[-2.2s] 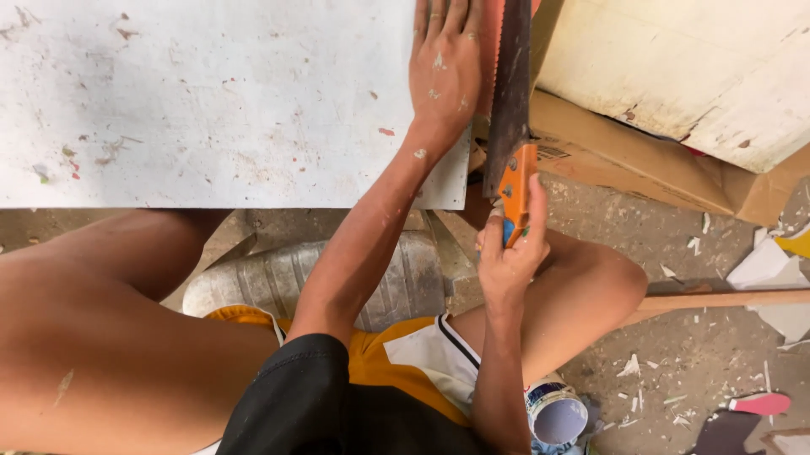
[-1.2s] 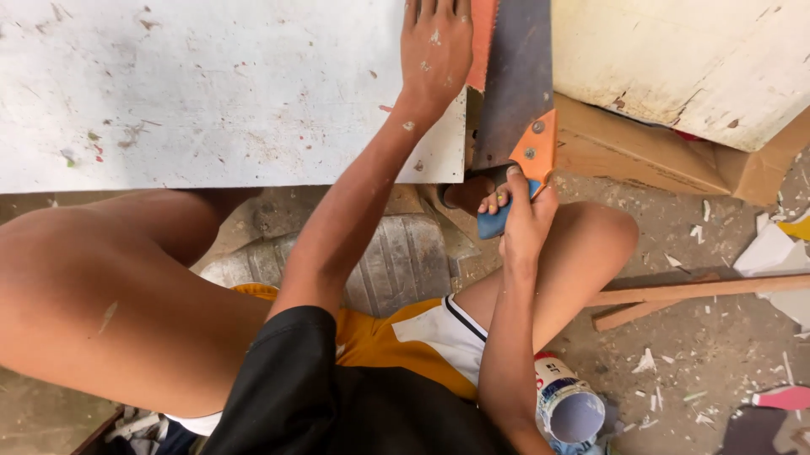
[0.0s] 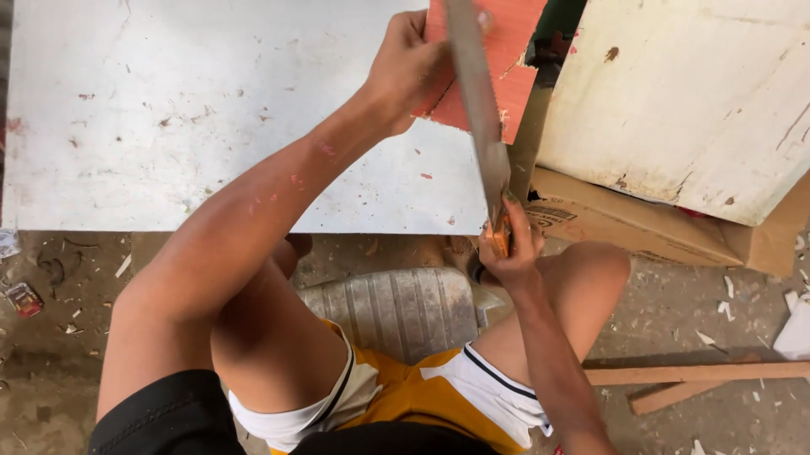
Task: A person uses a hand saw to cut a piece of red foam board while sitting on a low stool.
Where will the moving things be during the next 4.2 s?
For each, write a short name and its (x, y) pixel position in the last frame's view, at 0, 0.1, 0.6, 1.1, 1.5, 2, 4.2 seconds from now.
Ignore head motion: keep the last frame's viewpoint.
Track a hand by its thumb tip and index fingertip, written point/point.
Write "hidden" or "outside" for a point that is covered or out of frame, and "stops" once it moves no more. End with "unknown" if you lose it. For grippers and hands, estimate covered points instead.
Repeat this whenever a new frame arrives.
hand saw with orange and blue handle: (483, 120) (505, 134) (486, 140) (559, 130) (569, 130) (550, 127) (470, 205)
red board with a curved edge: (487, 53) (483, 62) hidden hidden hidden (360, 31) hidden
left hand: (462, 39)/(461, 56) (465, 25)/(463, 39) outside (326, 38)/(313, 42) (309, 60)/(290, 66) (351, 16)/(326, 26) outside
right hand: (489, 221)/(506, 194) (490, 229)/(511, 196) (511, 235)/(522, 211) (543, 220)/(548, 204) (540, 212)/(544, 201) (509, 225)/(520, 219) (510, 324)/(509, 315)

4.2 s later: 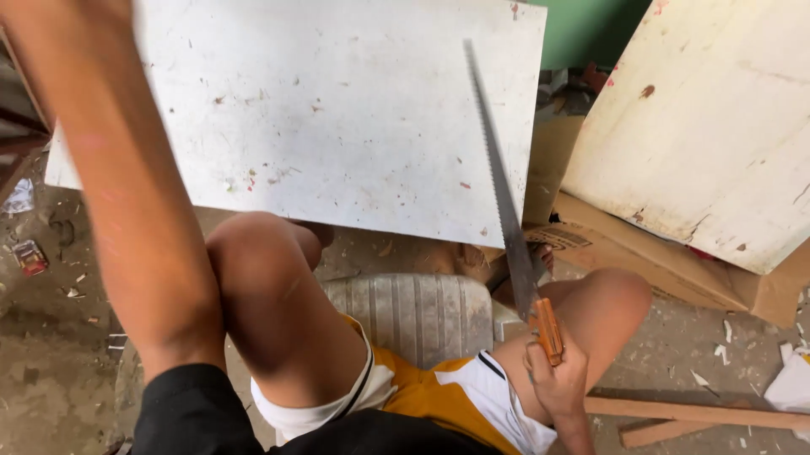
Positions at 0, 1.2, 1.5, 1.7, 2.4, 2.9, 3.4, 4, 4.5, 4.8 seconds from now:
hand saw with orange and blue handle: (509, 221) (507, 192) (520, 192) (558, 196) (597, 224) (571, 224) (592, 226) (574, 189) (579, 205) (582, 191)
red board with a curved edge: hidden hidden (422, 41) (349, 44) (452, 193) (493, 214) (523, 211) (527, 209) (531, 202) (531, 204)
right hand: (535, 342)/(536, 333) (503, 272)/(492, 302) (511, 278)/(506, 303) (532, 291)/(527, 312) (563, 298)/(550, 317) (544, 296)/(538, 306) (567, 304)/(613, 277) (581, 248)/(607, 210) (595, 267)/(623, 224) (607, 240)/(622, 187)

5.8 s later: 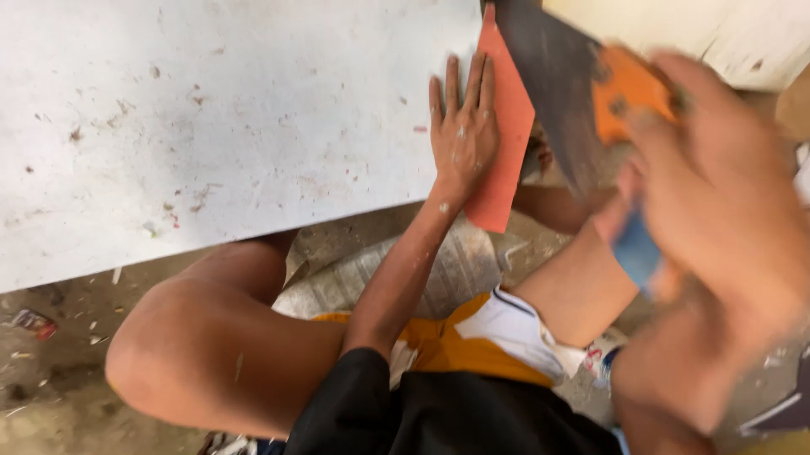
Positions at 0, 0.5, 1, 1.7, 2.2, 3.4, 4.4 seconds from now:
hand saw with orange and blue handle: (576, 95) (552, 56) (547, 44) (559, 75) (552, 53) (566, 60) (585, 89)
right hand: (647, 112)/(639, 60) (607, 65)/(593, 14) (601, 68)/(564, 30) (613, 113)/(571, 49) (608, 70)/(571, 23) (619, 86)/(580, 25) (636, 111)/(626, 43)

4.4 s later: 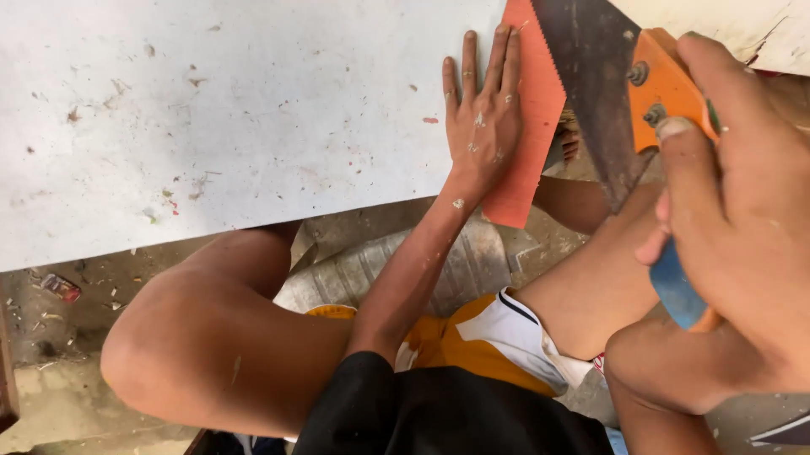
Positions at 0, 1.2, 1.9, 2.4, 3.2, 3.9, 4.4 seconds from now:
hand saw with orange and blue handle: (616, 91) (564, 14) (598, 43) (568, 32) (595, 21) (606, 119) (639, 89)
left hand: (490, 86)/(512, 33) (501, 74)/(512, 28) (494, 82)/(514, 28) stops
right hand: (677, 123)/(673, 35) (601, 26)/outside (658, 54)/outside outside/(602, 42) (650, 41)/(618, 11) (667, 211)/(706, 121) (712, 148)/(738, 31)

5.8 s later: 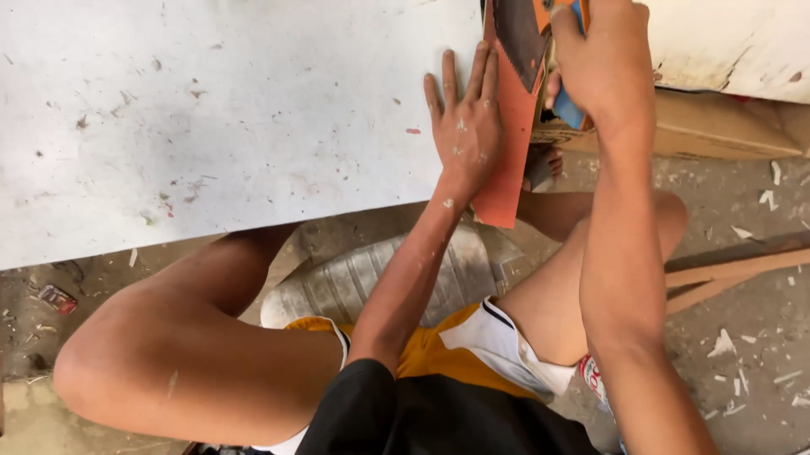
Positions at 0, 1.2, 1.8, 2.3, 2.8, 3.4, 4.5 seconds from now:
hand saw with orange and blue handle: (532, 32) (625, 120) (552, 139) (545, 118) (551, 139) (531, 84) (620, 86)
red board with a curved edge: (510, 116) (520, 145) (508, 168) (499, 152) (492, 143) (486, 143) (497, 132)
left hand: (480, 94)/(491, 49) (504, 142)/(480, 162) (483, 110)/(494, 127) (494, 69)/(495, 75) (483, 55)/(492, 65) (483, 55)/(490, 57) (440, 64)/(442, 57)
right hand: (574, 18)/(565, 5) (648, 219)/(700, 163) (573, 251)/(605, 204) (567, 215)/(588, 169) (581, 220)/(611, 167) (552, 124)/(582, 70) (626, 161)/(626, 185)

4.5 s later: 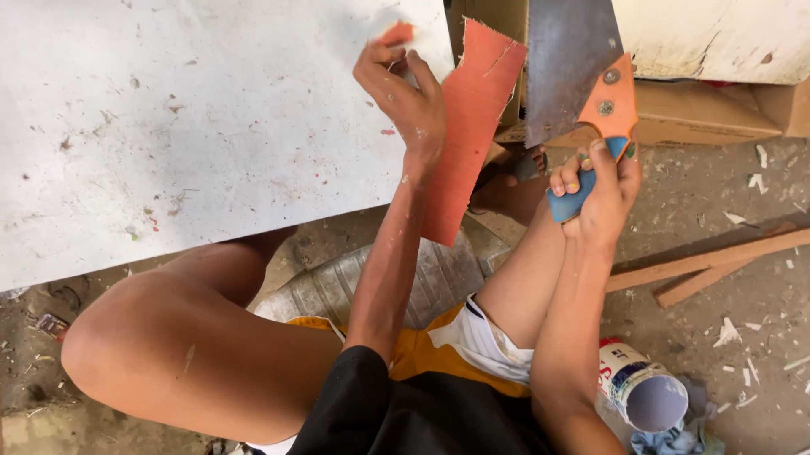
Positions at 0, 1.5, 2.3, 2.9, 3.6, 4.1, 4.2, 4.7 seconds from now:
hand saw with orange and blue handle: (580, 70) (550, 86) (545, 90) (535, 90) (525, 93) stops
red board with a curved edge: (466, 124) (439, 134) (436, 131) (436, 129) (434, 132) (435, 132) (439, 133) (443, 134)
small red board offcut: (396, 34) (368, 57) stops
left hand: (404, 62)/(404, 54) (398, 65)/(389, 105) (377, 77)/(380, 112) (387, 98)/(392, 102) (382, 93)/(392, 99) (372, 98)/(385, 94) (381, 94)/(393, 92) (389, 92)/(404, 93)
right hand: (594, 143)/(596, 167) (562, 146)/(585, 121) (557, 153)/(577, 125) (547, 150)/(563, 121) (538, 152)/(549, 129) (536, 153)/(554, 125) (534, 154)/(549, 128) (530, 154)/(548, 130)

